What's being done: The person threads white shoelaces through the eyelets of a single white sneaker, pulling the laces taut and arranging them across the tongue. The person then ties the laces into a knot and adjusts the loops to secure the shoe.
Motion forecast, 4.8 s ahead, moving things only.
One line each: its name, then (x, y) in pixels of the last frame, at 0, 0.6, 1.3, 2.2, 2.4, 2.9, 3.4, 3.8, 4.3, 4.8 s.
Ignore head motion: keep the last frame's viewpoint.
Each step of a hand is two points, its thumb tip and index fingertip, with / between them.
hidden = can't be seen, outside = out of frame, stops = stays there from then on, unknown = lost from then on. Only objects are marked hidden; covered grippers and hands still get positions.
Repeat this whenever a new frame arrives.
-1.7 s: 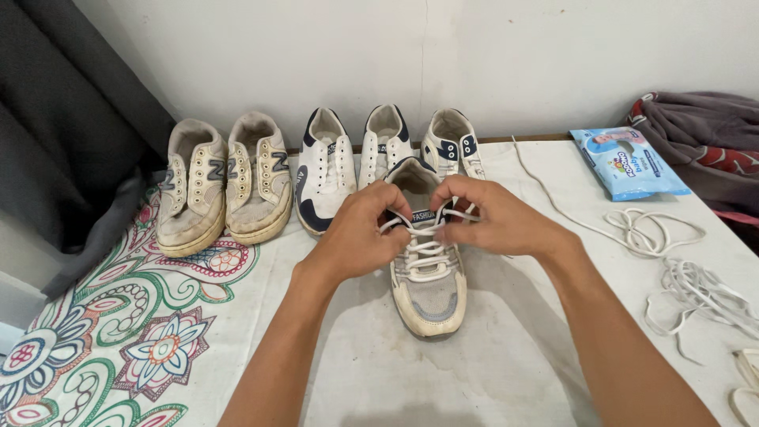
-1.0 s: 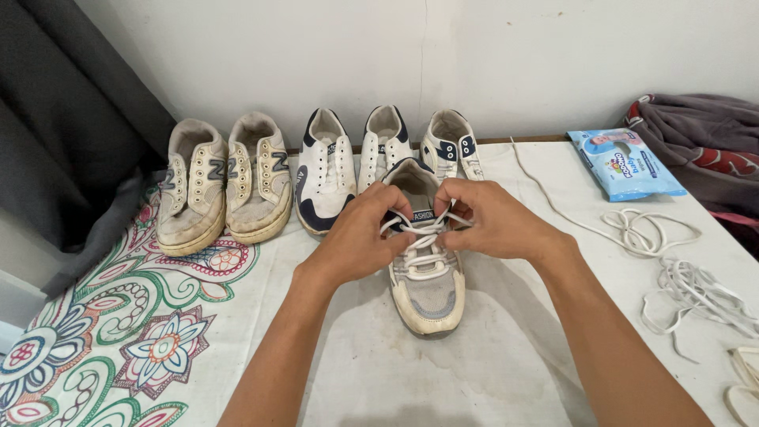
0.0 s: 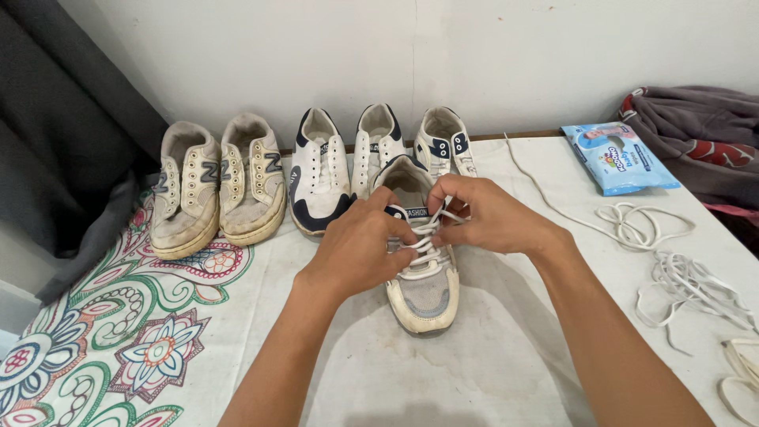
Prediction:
left hand: (409, 255)/(408, 242) (389, 257)/(399, 245) (394, 251)/(404, 240) (384, 257)/(386, 244) (394, 268)/(394, 251) (396, 274)/(395, 259) (403, 282)/(406, 254) (404, 281)/(405, 259) (404, 281)/(405, 258) (404, 281)/(396, 251)
right hand: (435, 245)/(436, 218) (435, 234)/(437, 222) (441, 229)/(437, 220) (451, 246)/(447, 238) (449, 258)/(445, 251) (445, 266)/(445, 261) (446, 260)/(446, 249) (444, 264)/(443, 254) stops

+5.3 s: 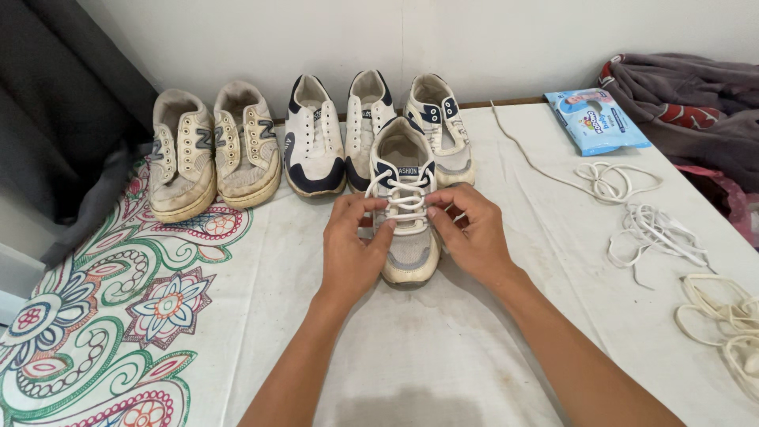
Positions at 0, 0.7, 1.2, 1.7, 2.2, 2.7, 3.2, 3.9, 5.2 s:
left hand: (393, 223)/(388, 203) (387, 214)/(386, 207) (397, 217)/(388, 206) (396, 210)/(396, 198) (395, 209)/(398, 198) (384, 206)/(401, 196) (386, 212)/(400, 196) (395, 207)/(395, 197) (381, 181)/(379, 180)
right hand: (430, 213)/(426, 201) (412, 217)/(406, 202) (410, 207)/(411, 203) (434, 201)/(431, 185) (444, 212)/(432, 202) (413, 227)/(413, 219) (424, 225)/(419, 215) (448, 201)/(444, 196) (438, 186)/(441, 181)

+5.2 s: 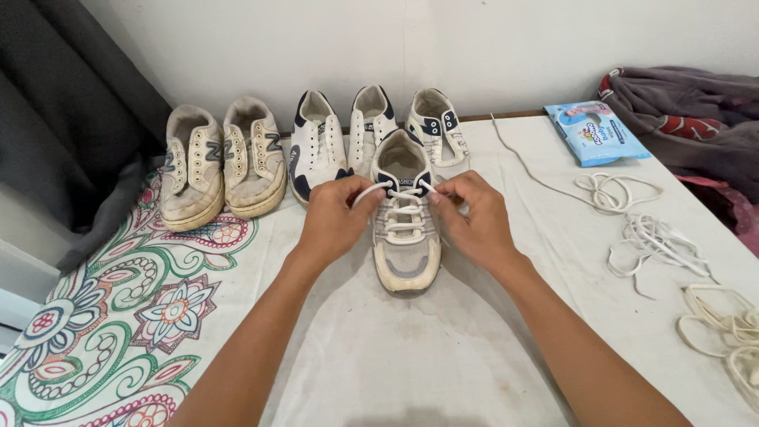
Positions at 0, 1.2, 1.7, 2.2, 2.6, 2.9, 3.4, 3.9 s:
white sneaker shoelace: (404, 206) (405, 197) (429, 128) (411, 184) (412, 183) (410, 185) (417, 187) (408, 193)
left hand: (380, 193)/(378, 192) (301, 137)/(317, 174) (450, 202)/(432, 187) (414, 158)/(399, 176) (426, 160)/(416, 161) (407, 203)/(403, 184) (413, 183)/(411, 175) (406, 166)/(407, 179)
right hand: (435, 197)/(438, 192) (537, 128)/(531, 126) (436, 104)/(422, 96) (428, 143)/(429, 113) (433, 150)/(424, 145) (418, 139)/(405, 140) (411, 148)/(408, 140) (411, 187)/(417, 178)

